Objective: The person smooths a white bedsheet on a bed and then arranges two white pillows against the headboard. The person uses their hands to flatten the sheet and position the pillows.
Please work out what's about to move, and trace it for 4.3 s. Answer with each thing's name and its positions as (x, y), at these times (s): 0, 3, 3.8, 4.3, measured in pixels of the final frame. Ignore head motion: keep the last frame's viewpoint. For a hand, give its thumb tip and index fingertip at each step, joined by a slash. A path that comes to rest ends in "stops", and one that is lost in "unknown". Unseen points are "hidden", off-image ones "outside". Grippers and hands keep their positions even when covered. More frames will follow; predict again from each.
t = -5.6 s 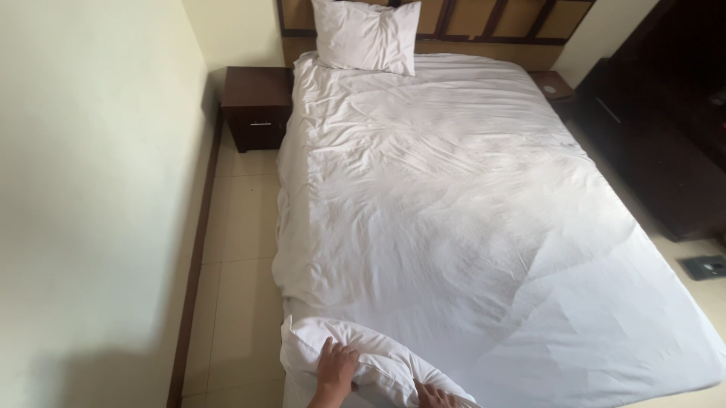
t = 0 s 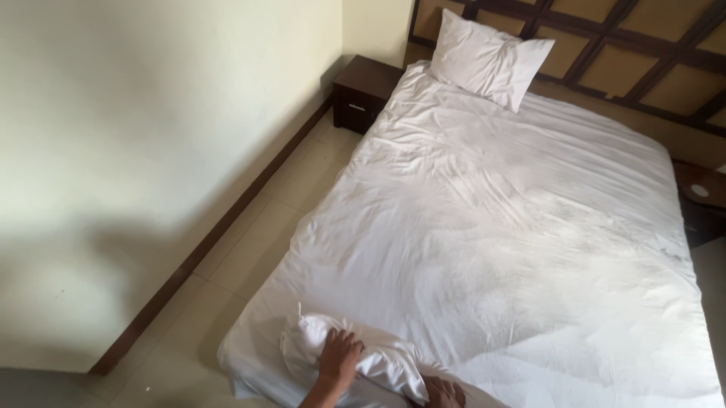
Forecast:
white pillow: (380, 368) (441, 391) outside outside
left hand: (355, 364)/(358, 347) (419, 386)/(418, 368) outside/(509, 402) outside/(494, 387)
right hand: (413, 396)/(420, 372) outside/(476, 389) outside outside

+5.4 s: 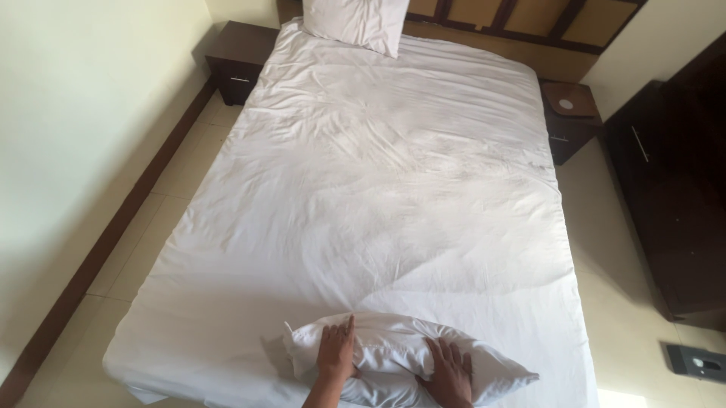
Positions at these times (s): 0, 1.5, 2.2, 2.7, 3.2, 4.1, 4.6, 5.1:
white pillow: (397, 358) (471, 394) (465, 391) (459, 386) (520, 387) (531, 406) (527, 407) (520, 407)
left hand: (357, 374)/(349, 315) outside/(418, 370) outside/(416, 375) outside/(413, 375) (479, 392)/(477, 372) outside/(484, 399) outside/(473, 393) outside/(468, 392)
right hand: (416, 379)/(429, 337) (499, 400)/(496, 361) outside/(492, 373) outside/(486, 369) (547, 386)/(545, 365) outside/(549, 374) outside/(547, 382) outside/(543, 381)

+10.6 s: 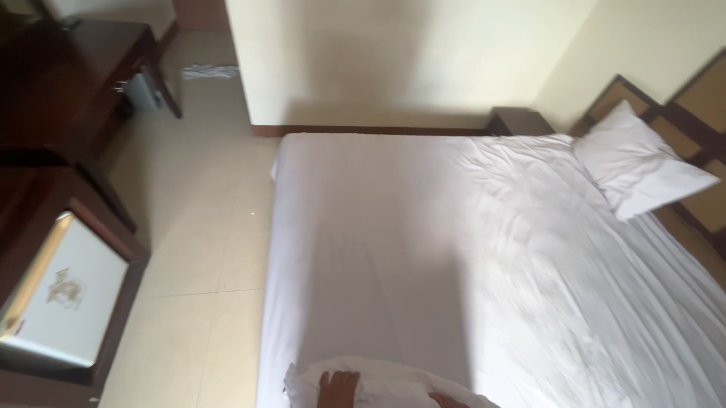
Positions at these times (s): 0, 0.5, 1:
white pillow: (386, 388) (400, 380) (466, 338)
left hand: (359, 391)/(359, 373) (372, 390)/(374, 368) (462, 340)/(449, 318)

